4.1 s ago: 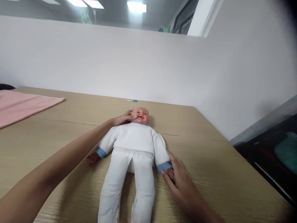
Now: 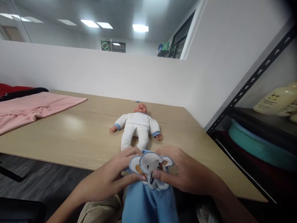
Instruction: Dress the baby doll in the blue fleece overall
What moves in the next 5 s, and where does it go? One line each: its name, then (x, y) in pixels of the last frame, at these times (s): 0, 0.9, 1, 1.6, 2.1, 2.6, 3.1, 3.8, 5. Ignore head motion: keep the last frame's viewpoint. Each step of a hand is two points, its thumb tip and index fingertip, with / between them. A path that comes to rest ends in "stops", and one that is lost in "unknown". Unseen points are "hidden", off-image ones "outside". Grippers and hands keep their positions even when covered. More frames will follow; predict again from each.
blue fleece overall: (149, 189) (128, 183) (127, 182) (135, 165) (140, 155) (138, 152) (138, 155) (137, 168) (135, 161)
left hand: (143, 177)/(148, 168) (133, 153)/(135, 146) (134, 154)/(136, 148) (123, 148)/(131, 142) (125, 150)/(127, 154) (127, 146)/(133, 148) (124, 144)/(123, 152) (126, 155)/(125, 155) (126, 152)/(128, 145)
right hand: (150, 174)/(152, 168) (136, 211)/(127, 169) (133, 207)/(125, 171) (138, 180)/(127, 165) (142, 138)/(134, 139) (141, 147)/(130, 145) (138, 140)/(134, 151) (134, 155)/(133, 154) (135, 149)/(134, 149)

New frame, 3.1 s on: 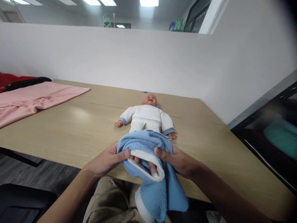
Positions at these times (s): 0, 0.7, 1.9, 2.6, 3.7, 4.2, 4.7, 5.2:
blue fleece overall: (151, 167) (148, 178) (145, 166) (147, 154) (143, 146) (146, 151) (154, 143) (155, 143)
left hand: (131, 151)/(131, 160) (133, 161)/(132, 158) (134, 155)/(136, 146) (131, 143)/(133, 137) (134, 119)/(136, 122) unknown
right hand: (152, 149)/(145, 160) (144, 163)/(143, 160) (144, 152)/(143, 151) (146, 147)/(146, 144) (156, 146)/(154, 145) (160, 150)/(158, 148) (163, 136)/(155, 138) (163, 150)/(160, 149)

